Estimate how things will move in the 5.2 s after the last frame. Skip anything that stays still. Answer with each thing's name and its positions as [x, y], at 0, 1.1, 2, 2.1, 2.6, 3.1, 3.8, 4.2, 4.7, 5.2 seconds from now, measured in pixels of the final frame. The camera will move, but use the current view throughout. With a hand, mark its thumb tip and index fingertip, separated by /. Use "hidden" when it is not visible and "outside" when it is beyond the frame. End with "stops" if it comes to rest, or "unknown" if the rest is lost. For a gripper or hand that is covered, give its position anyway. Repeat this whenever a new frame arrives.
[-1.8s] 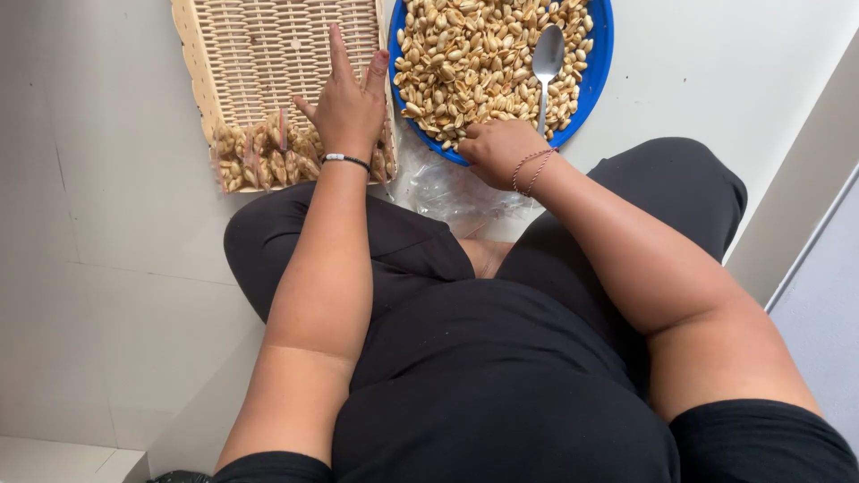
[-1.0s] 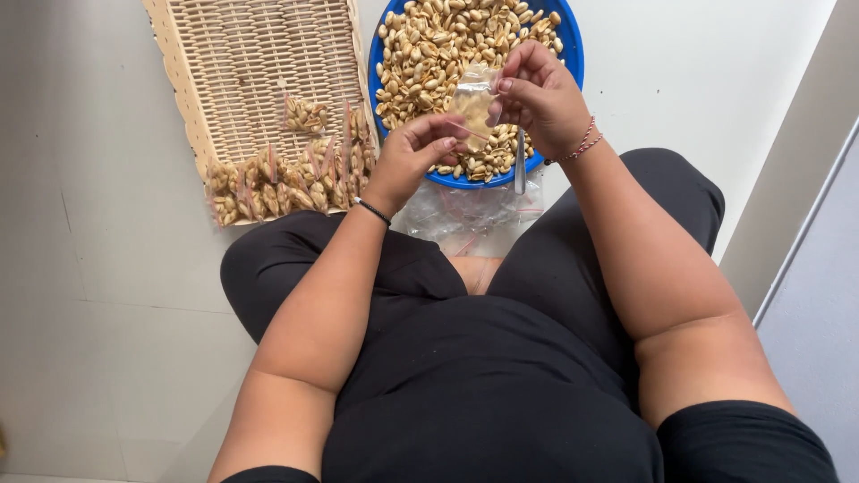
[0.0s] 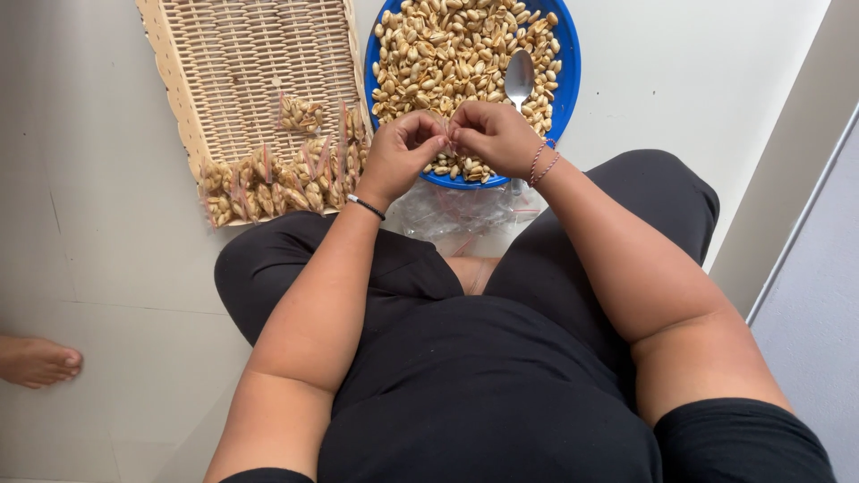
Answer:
metal spoon: [518, 102] [518, 102] [518, 102] [545, 111] [596, 75] [635, 78] [561, 83] [568, 78] [551, 76] [530, 91]
small clear zip bag: [448, 134] [448, 126] [428, 119] [427, 117] [426, 117] [426, 119] [433, 125] [431, 124] [433, 124] [440, 128]
left hand: [448, 141]/[443, 139] [446, 142]/[452, 90] [456, 131]/[435, 89] [453, 128]/[431, 87] [451, 133]/[432, 91] [450, 132]/[433, 92] [451, 132]/[437, 104] [448, 133]/[436, 88] [452, 130]/[436, 96] [457, 137]/[438, 106]
right hand: [456, 134]/[454, 140] [469, 129]/[477, 130] [539, 163]/[529, 152] [535, 199]/[518, 175] [552, 117]/[559, 96] [642, 30]/[622, 70] [573, 49]/[549, 77] [592, 36]/[563, 65] [609, 22]/[567, 55] [555, 51]/[529, 81]

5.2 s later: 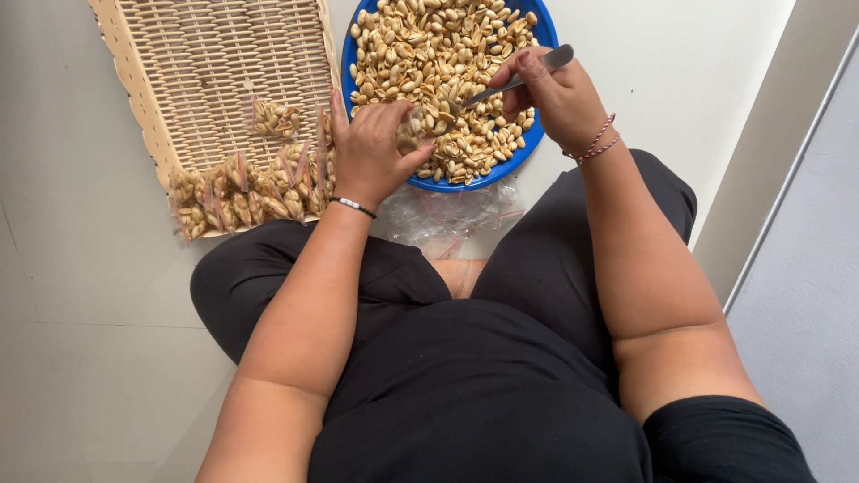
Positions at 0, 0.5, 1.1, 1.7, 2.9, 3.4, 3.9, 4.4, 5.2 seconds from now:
metal spoon: [491, 91] [483, 100] [493, 107] [486, 114] [530, 73] [511, 77] [518, 74] [516, 80] [489, 100]
left hand: [431, 141]/[411, 110] [440, 152]/[424, 101] [448, 151]/[429, 113] [448, 153]/[428, 111] [439, 147]/[424, 105] [434, 148]/[426, 111] [435, 146]/[424, 100] [429, 137]/[417, 92] [436, 139]/[422, 98]
right hand: [521, 54]/[498, 84] [511, 68]/[488, 94] [512, 76]/[499, 104] [500, 93]/[492, 113] [566, 46]/[543, 65] [533, 50]/[512, 68] [560, 37]/[531, 61] [558, 36]/[530, 61] [502, 78]/[495, 90]

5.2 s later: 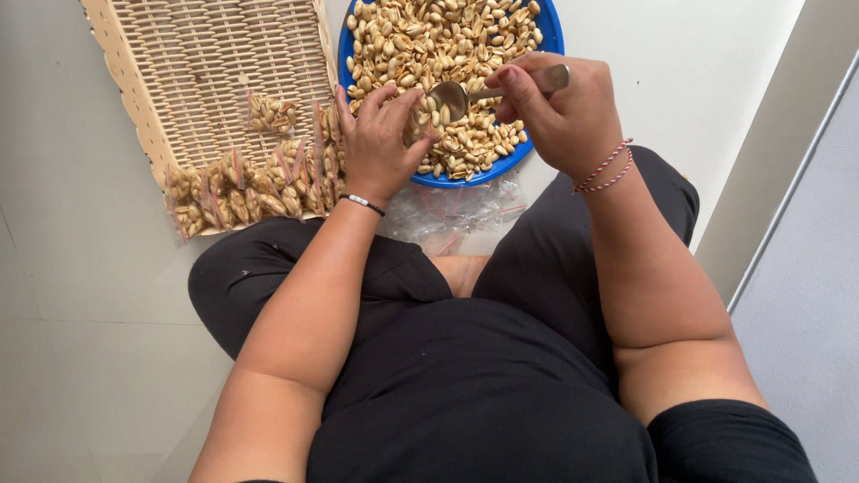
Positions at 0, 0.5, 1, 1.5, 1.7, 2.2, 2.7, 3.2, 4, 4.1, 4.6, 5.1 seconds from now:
metal spoon: [489, 93] [481, 111] [467, 116] [455, 122] [463, 119] [544, 42] [485, 89] [501, 90] stops
small clear zip bag: [421, 121] [418, 123] [417, 125] [416, 128] [416, 127] [412, 115] [390, 120] [408, 135] [428, 146] [429, 146] [434, 147] [436, 148]
left hand: [435, 133]/[421, 91] [438, 134]/[421, 87] [441, 133]/[422, 88] [435, 134]/[423, 90] [435, 135]/[422, 89] [422, 129]/[408, 88] [381, 105]/[392, 102] [410, 123]/[405, 120] [416, 138]/[419, 133] [417, 138]/[420, 133] [427, 140]/[430, 135] [429, 143]/[433, 136]
right hand: [502, 70]/[495, 83] [491, 106]/[490, 104] [475, 112]/[475, 113] [461, 122]/[464, 125] [461, 120]/[469, 125] [569, 28]/[558, 33] [496, 143]/[492, 128] [462, 134]/[456, 123] [450, 141]/[451, 140] stops

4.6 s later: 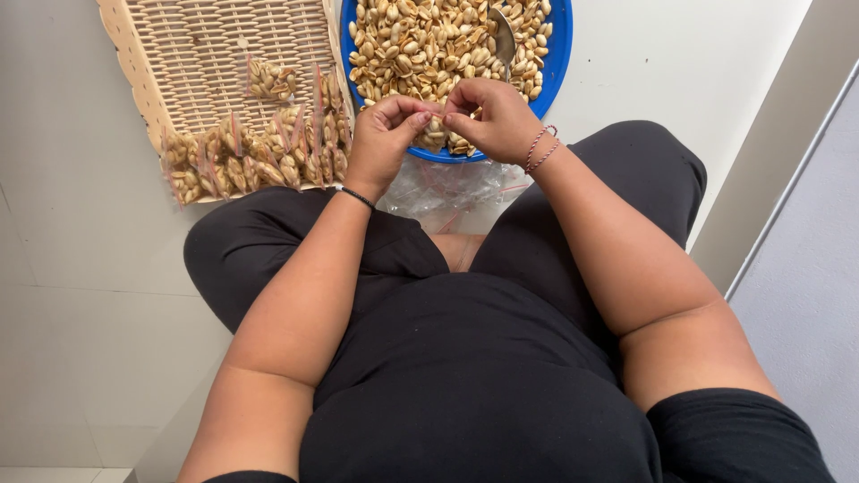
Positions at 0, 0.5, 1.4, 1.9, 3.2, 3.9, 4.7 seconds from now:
small clear zip bag: [434, 126] [436, 128] [440, 99] [439, 102] [442, 107] [441, 105] [432, 105]
left hand: [426, 118]/[430, 113] [430, 121]/[433, 114] [436, 127]/[434, 110] [425, 120]/[430, 104] [434, 125]/[433, 105] [421, 111]/[419, 101] [424, 120]/[410, 78]
right hand: [450, 122]/[455, 122] [447, 122]/[452, 121] [451, 126]/[450, 105] [447, 127]/[449, 107] [449, 119]/[452, 107] [453, 108]/[455, 98] [451, 97]/[441, 82]

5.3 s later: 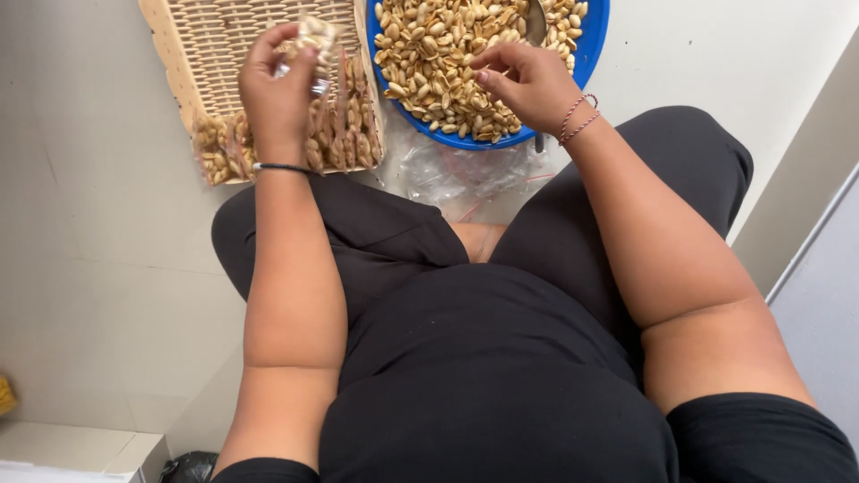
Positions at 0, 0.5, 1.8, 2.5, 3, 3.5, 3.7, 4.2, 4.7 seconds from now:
small clear zip bag: [309, 51] [316, 65] [317, 63] [332, 63] [348, 64] stops
small clear zip bag: hidden hidden hidden hidden [429, 100] [443, 87] [449, 106] [446, 125] [435, 133]
left hand: [308, 53]/[297, 26] [326, 63]/[314, 37] [304, 39]/[289, 31] [337, 21]/[334, 6] [405, 95]/[409, 91] [428, 79]/[406, 75] [448, 121]/[451, 121] [437, 119]/[442, 126] [428, 122]/[422, 138]
right hand: [482, 79]/[475, 68] [475, 92]/[469, 80] [462, 144]/[452, 136] [432, 148]/[430, 153] [461, 96]/[450, 101] [460, 96]/[472, 104] [467, 121]/[481, 122] [460, 118]/[459, 119] [460, 128]/[441, 118]

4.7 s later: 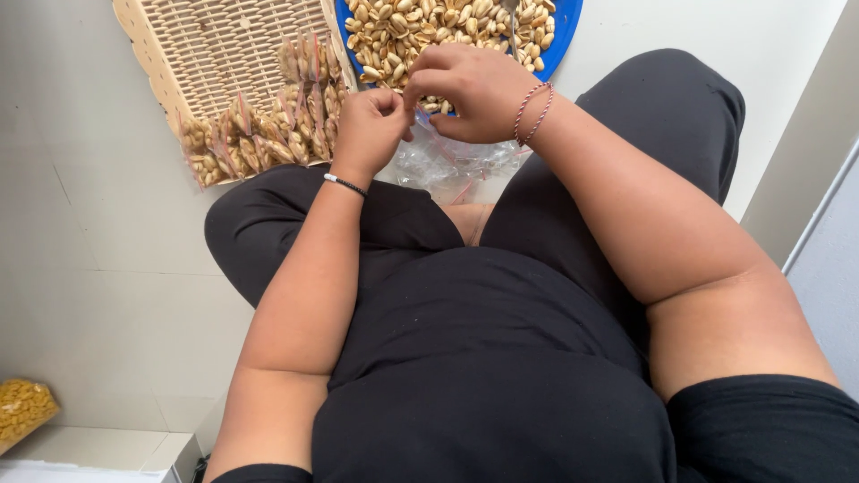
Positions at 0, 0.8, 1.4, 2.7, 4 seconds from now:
metal spoon: [513, 32] [513, 32] [513, 32] [536, 18] outside
small clear zip bag: [419, 121] [418, 125] [411, 98] [390, 74] [392, 59]
left hand: [412, 109]/[408, 127] [406, 116]/[407, 132] [431, 114]/[420, 69] [421, 83]/[395, 41] [415, 73]/[391, 15]
right hand: [443, 113]/[419, 105] [437, 118]/[433, 117] [438, 94]/[422, 96] [558, 45]/[563, 44] outside

